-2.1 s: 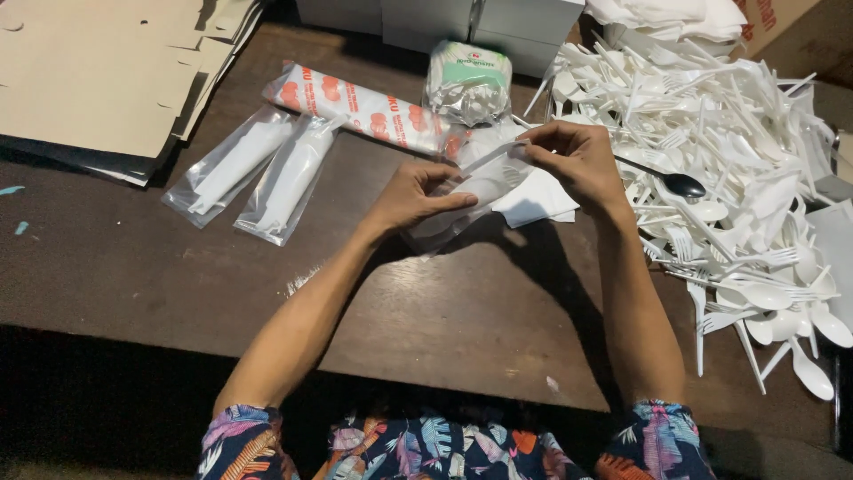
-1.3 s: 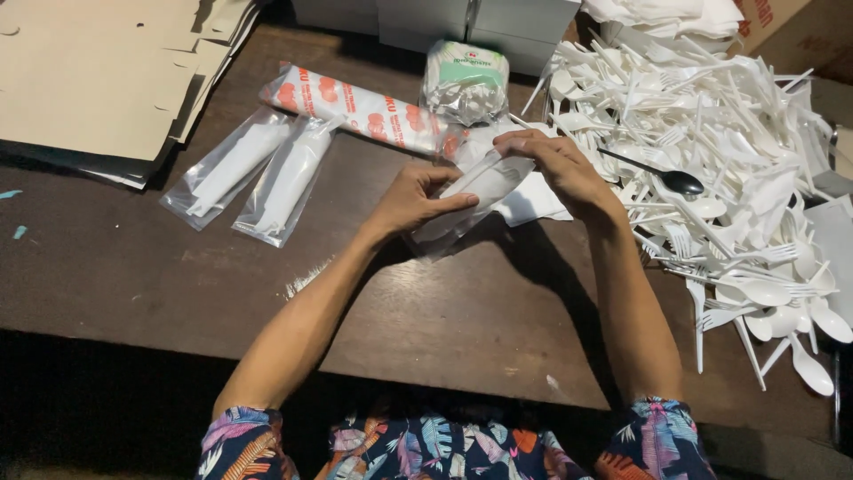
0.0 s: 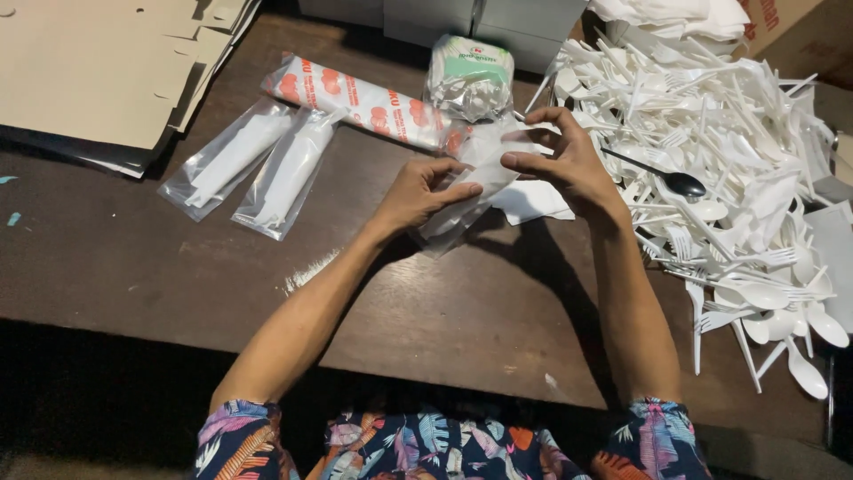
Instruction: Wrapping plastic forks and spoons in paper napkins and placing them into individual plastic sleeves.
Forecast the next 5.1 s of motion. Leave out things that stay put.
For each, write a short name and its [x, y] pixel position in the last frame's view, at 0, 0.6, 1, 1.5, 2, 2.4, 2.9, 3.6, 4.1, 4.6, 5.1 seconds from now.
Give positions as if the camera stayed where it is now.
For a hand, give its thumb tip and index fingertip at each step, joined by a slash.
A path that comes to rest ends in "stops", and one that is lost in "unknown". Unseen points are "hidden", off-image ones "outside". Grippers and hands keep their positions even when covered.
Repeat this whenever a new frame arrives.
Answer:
clear sleeve with wrapped cutlery: [475, 189] [459, 176] [371, 184] [305, 201] [293, 203] [293, 203] [293, 203] [300, 182] [315, 164] [315, 175] [315, 175]
clear sleeve with wrapped cutlery: [288, 173] [288, 173] [288, 173] [288, 173] [285, 155] [283, 154] [281, 152] [268, 154] [275, 152] stops
left hand: [480, 189]/[478, 173] [457, 171]/[457, 166] [382, 180]/[371, 168] [307, 194]/[304, 184] [292, 178]/[278, 152] [299, 173]/[276, 141] [292, 166]/[275, 150] [266, 159]/[248, 145] [312, 178]/[298, 158] [504, 202]/[502, 188] [541, 214]/[545, 185]
right hand: [508, 158]/[527, 117] [500, 133]/[504, 119] [417, 129]/[424, 112] [358, 94]/[374, 116] [346, 111]/[344, 104] [318, 114]/[321, 119] [297, 101]/[313, 101] [332, 126]/[333, 116] [380, 117]/[389, 100] [590, 152]/[586, 150] [580, 161]/[590, 144]

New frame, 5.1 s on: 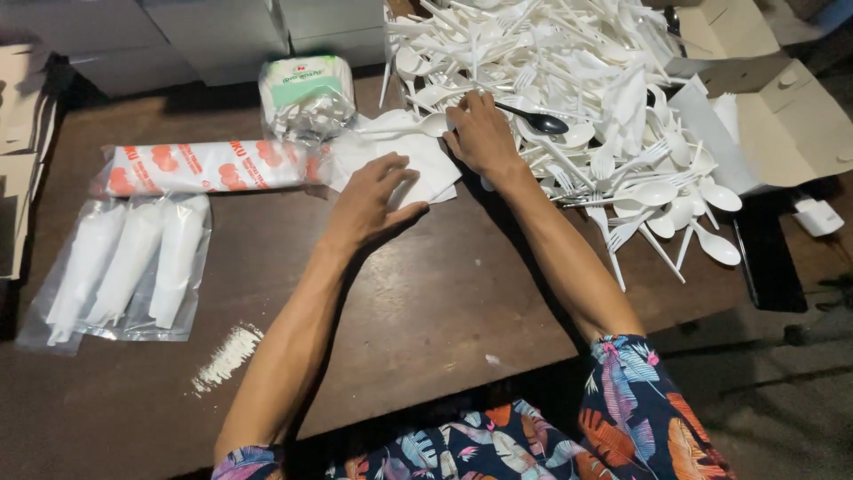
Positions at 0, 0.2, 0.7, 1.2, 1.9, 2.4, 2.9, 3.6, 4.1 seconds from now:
black plastic spoon: [533, 119] [533, 119] [561, 68] [558, 33] [561, 21] [562, 37] stops
white plastic spoon: hidden hidden hidden hidden [553, 105] [591, 9] [549, 38] [505, 43] [544, 0]
right hand: [447, 135]/[450, 115] [447, 133]/[455, 110] [467, 133]/[473, 102] [478, 105]/[494, 105] [516, 80]/[524, 78] [557, 12]/[562, 7] [549, 37]/[554, 34] [504, 58]/[524, 55] [504, 29]/[527, 22]

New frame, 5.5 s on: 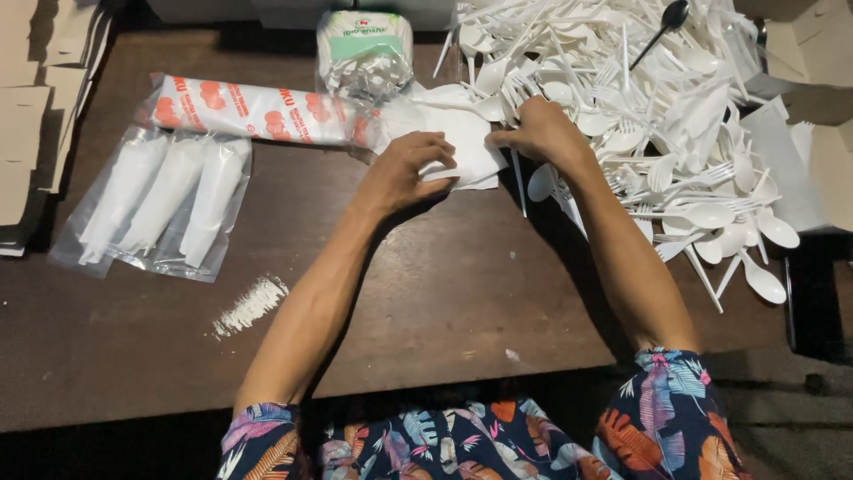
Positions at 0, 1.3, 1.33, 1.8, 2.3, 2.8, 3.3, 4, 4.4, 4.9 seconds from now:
white plastic spoon: [530, 91] [522, 82] [521, 82] [528, 56] [484, 126] [450, 176] [452, 177] [515, 79] [513, 73] [567, 84]
white plastic fork: [514, 96] [516, 96] [516, 96] [515, 84] [468, 139] [448, 186] [446, 184] [509, 85] [500, 82] [540, 105]
white paper napkin: [460, 144] [459, 156] [459, 157] [478, 155] [396, 213] [382, 238] [382, 243] [450, 139] [441, 137] [429, 201]
left hand: [453, 183]/[449, 170] [433, 128]/[428, 121] [432, 127]/[427, 119] [411, 122]/[406, 70] [374, 180]/[370, 138] [355, 219]/[347, 183] [371, 222]/[358, 197] [372, 210]/[364, 167] [407, 158]/[361, 66] [389, 168]/[389, 169]
right hand: [497, 140]/[513, 139] [505, 129]/[516, 119] [506, 128]/[517, 120] [491, 133]/[502, 128] [449, 185]/[488, 185] [436, 214]/[457, 209] [435, 205]/[474, 209] [502, 109]/[525, 113] [475, 112]/[504, 120] [519, 146]/[523, 144]

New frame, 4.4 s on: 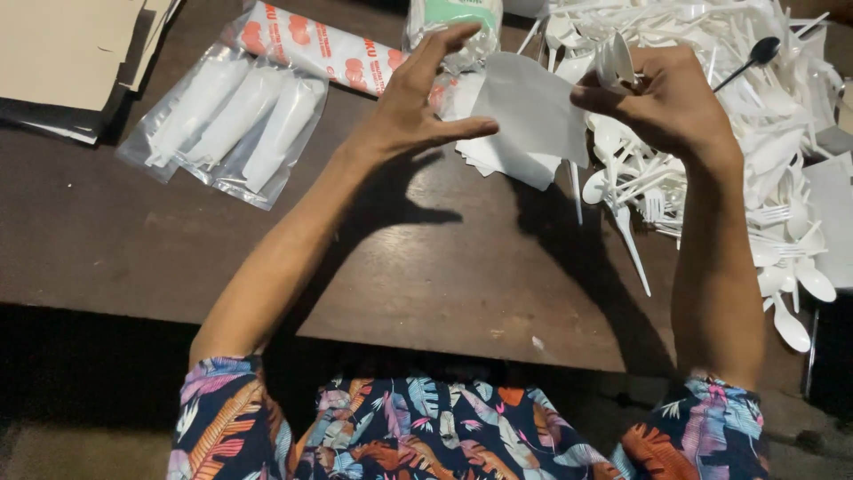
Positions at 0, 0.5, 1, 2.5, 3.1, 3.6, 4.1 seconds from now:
white plastic spoon: [622, 64] [681, 83] [529, 164] [481, 195] [424, 222] [440, 198] [452, 186]
white plastic fork: [606, 71] [647, 100] [526, 170] hidden hidden [465, 190] [532, 130]
white paper napkin: [532, 113] [512, 171] [453, 216] [443, 213] [443, 224] [448, 212] [448, 212]
left hand: [496, 127]/[480, 25] [485, 130]/[482, 132] [427, 189]/[425, 163] [402, 257]/[442, 160] [398, 262]/[434, 160] [427, 225]/[397, 205] [418, 196]/[398, 207]
right hand: [572, 96]/[599, 109] [615, 136]/[616, 135] [511, 188]/[516, 171] [486, 202]/[472, 181] [438, 224]/[411, 203] [458, 203]/[439, 178] [543, 144]/[537, 125]

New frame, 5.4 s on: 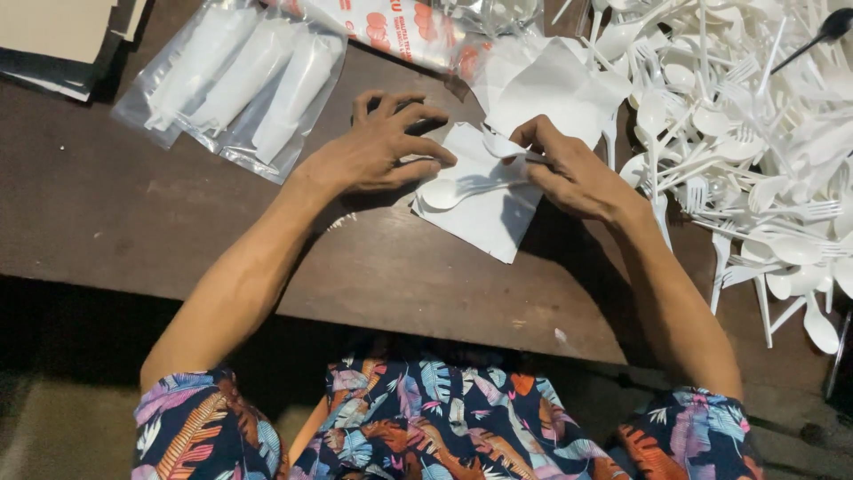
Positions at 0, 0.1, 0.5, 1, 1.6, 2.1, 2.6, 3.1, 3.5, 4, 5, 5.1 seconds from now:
white plastic spoon: [467, 191] [467, 191] [461, 192] [458, 192] [460, 187] [464, 175] [464, 169] hidden hidden hidden hidden hidden
white plastic fork: [517, 151] [494, 175] [466, 182] [465, 185] [471, 180] [474, 170] [472, 159] hidden hidden hidden hidden hidden
white paper napkin: [480, 193] [480, 193] [480, 193] [480, 193] [483, 191] [489, 187] [491, 183] [502, 202] [504, 198] [496, 197] [499, 180] [499, 175]
left hand: [437, 170]/[451, 168] [436, 172]/[451, 165] [436, 152]/[445, 143] [448, 136]/[448, 118] [482, 106]/[471, 107] [484, 120]/[491, 103] [492, 127]/[498, 120] [475, 194]/[484, 187] [480, 203]/[471, 194] [478, 181]/[474, 171] [503, 183]/[496, 172] [502, 164]/[492, 157]
right hand: [530, 165]/[521, 151] [516, 160]/[516, 157] [490, 186]/[479, 175] [482, 192]/[473, 178] [487, 188]/[476, 171] [489, 179]/[482, 162] [512, 179]/[509, 168] [511, 175]/[515, 171] [522, 186]/[517, 158] [500, 171]/[503, 165] [507, 173]/[504, 166] [513, 168]/[506, 162]

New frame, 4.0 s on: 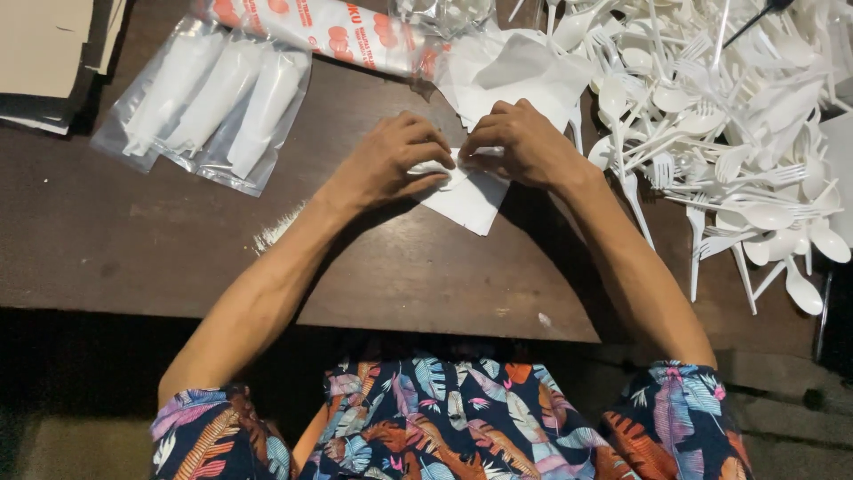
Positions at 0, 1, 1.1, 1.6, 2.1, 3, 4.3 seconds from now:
white paper napkin: [465, 191] [467, 174] [466, 169] [456, 157] [448, 155] [470, 118] [483, 135]
left hand: [448, 177]/[444, 168] [471, 177]/[464, 167] [467, 159]/[458, 153] [465, 133]/[460, 126] [447, 192]/[426, 149] [456, 115]/[424, 45] [481, 129]/[490, 123]
right hand: [470, 166]/[472, 160] [478, 168]/[474, 162] [483, 163]/[475, 157] [473, 151]/[469, 142] [467, 154]/[466, 140] [479, 130]/[484, 125] [487, 151]/[496, 120]

